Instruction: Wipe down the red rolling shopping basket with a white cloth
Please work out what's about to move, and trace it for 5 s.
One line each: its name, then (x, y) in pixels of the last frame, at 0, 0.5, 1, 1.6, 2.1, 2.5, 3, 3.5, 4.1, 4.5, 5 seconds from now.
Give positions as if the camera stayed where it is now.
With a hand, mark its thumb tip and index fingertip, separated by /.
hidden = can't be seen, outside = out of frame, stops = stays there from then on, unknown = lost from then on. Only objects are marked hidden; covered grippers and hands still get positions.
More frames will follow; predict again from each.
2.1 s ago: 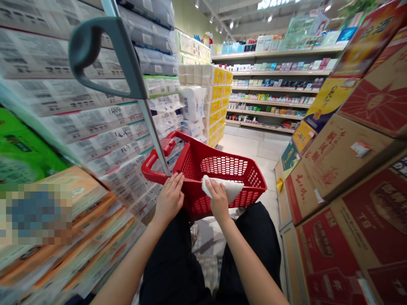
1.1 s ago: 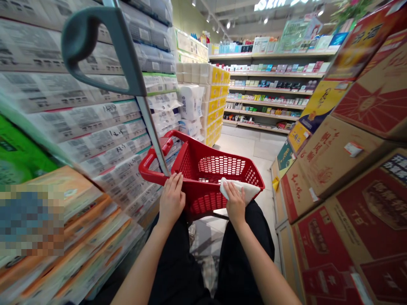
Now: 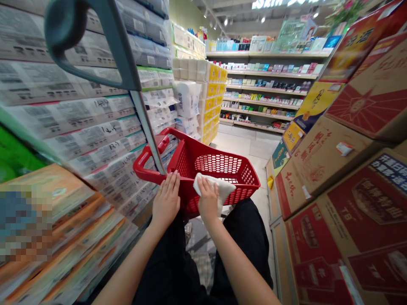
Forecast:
white cloth: (215, 188) (230, 187) (201, 186) (225, 189) (223, 187) (212, 187) (227, 187) (202, 186) (237, 190) (202, 185) (237, 190)
right hand: (205, 194)/(197, 178) (222, 196)/(213, 181) (189, 190)/(181, 176) (214, 195)/(206, 180) (215, 195)/(206, 181) (202, 194)/(194, 178) (219, 196)/(210, 181) (193, 192)/(184, 176) (226, 198)/(218, 180) (191, 191)/(182, 176) (226, 197)/(218, 180)

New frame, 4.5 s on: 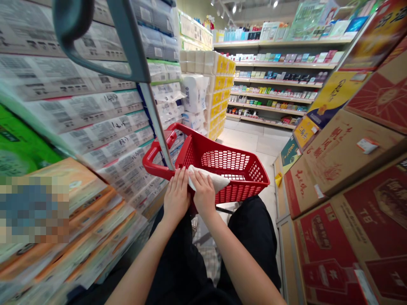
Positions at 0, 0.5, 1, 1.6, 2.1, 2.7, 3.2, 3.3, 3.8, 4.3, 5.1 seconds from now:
white cloth: (210, 180) (245, 187) (218, 182) (216, 182) (242, 185) (210, 180) (241, 187) (229, 185) (231, 183) (215, 182) (234, 187)
right hand: (199, 187)/(190, 172) (234, 194)/(226, 176) (210, 188)/(200, 174) (206, 188)/(198, 173) (234, 193)/(225, 177) (199, 186)/(190, 172) (229, 192)/(222, 176) (217, 190)/(210, 175) (223, 191)/(214, 176) (204, 188)/(197, 173) (222, 190)/(215, 175)

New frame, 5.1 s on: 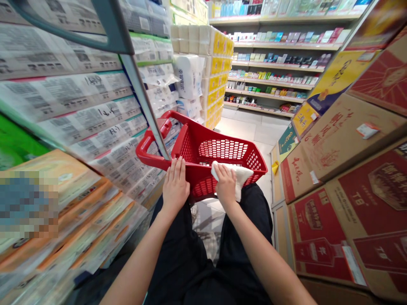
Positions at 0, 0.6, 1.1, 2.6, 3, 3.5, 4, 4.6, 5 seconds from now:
white cloth: (233, 175) (237, 173) (211, 171) (248, 174) (214, 171) (244, 174) (211, 170) (246, 174) (208, 170)
left hand: (184, 181)/(185, 159) (184, 180)/(185, 159) (185, 179)/(185, 160) (191, 175)/(186, 159) (187, 176)/(186, 159) stops
right hand: (220, 179)/(213, 163) (228, 180)/(220, 166) (201, 176)/(193, 161) (239, 182)/(230, 166) (204, 177)/(196, 162) (235, 181)/(227, 167) (201, 176)/(192, 161) (235, 181)/(226, 166) (198, 175)/(188, 162)

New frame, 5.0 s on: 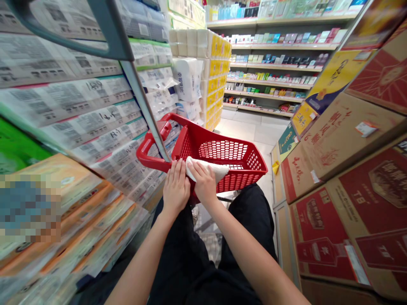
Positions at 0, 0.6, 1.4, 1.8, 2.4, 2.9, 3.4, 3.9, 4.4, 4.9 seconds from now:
white cloth: (208, 171) (215, 172) (227, 174) (221, 170) (210, 171) (244, 173) (208, 170) (243, 175) (219, 172) (234, 170)
left hand: (187, 178)/(185, 161) (187, 178)/(185, 161) (187, 178)/(185, 160) (187, 178)/(185, 160) (187, 178)/(186, 161) (188, 177)/(186, 160) (186, 179)/(185, 161) (186, 179)/(185, 160) (186, 179)/(185, 161) (187, 163)/(186, 148)
right hand: (197, 176)/(188, 164) (205, 177)/(197, 163) (216, 179)/(206, 165) (213, 178)/(202, 165) (199, 176)/(190, 163) (236, 181)/(226, 167) (197, 175)/(187, 163) (231, 180)/(222, 167) (211, 177)/(201, 166) (224, 172)/(216, 161)

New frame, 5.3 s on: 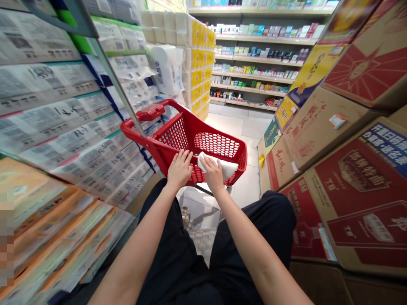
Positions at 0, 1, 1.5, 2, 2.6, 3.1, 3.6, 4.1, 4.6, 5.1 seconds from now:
white cloth: (218, 166) (212, 171) (230, 173) (207, 172) (230, 172) (208, 171) (231, 172) (204, 170) (232, 172) (203, 169)
red rolling shopping basket: (191, 148) (179, 151) (177, 150) stops
left hand: (191, 165)/(193, 152) (181, 173)/(184, 158) (178, 173)/(180, 158) (178, 173)/(179, 158) (179, 172)/(180, 158) (178, 173)/(179, 158) (178, 172)/(180, 157) (178, 173)/(180, 158) (180, 170)/(180, 158) (179, 170)/(180, 158)
right hand: (209, 170)/(201, 158) (199, 173)/(192, 162) (236, 185)/(225, 172) (192, 173)/(186, 162) (233, 182)/(224, 168) (193, 172)/(186, 162) (231, 180)/(223, 167) (191, 171)/(183, 161) (232, 180)/(224, 167) (188, 171)/(182, 161)

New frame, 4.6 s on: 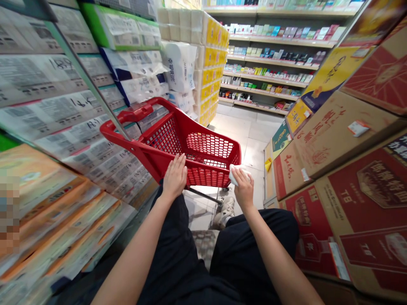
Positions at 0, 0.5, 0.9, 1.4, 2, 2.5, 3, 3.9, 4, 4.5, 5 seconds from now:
white cloth: (238, 174) (209, 169) (239, 173) (210, 171) (241, 175) (208, 170) (235, 173) (223, 172) (230, 172) (223, 173) (224, 172)
right hand: (238, 183)/(231, 169) (194, 169)/(188, 159) (238, 183)/(230, 169) (197, 169)/(192, 159) (242, 186)/(233, 172) (191, 169)/(186, 159) (235, 183)/(227, 169) (214, 177)/(205, 164) (227, 180)/(218, 167) (210, 174)/(203, 162) (215, 176)/(206, 164)

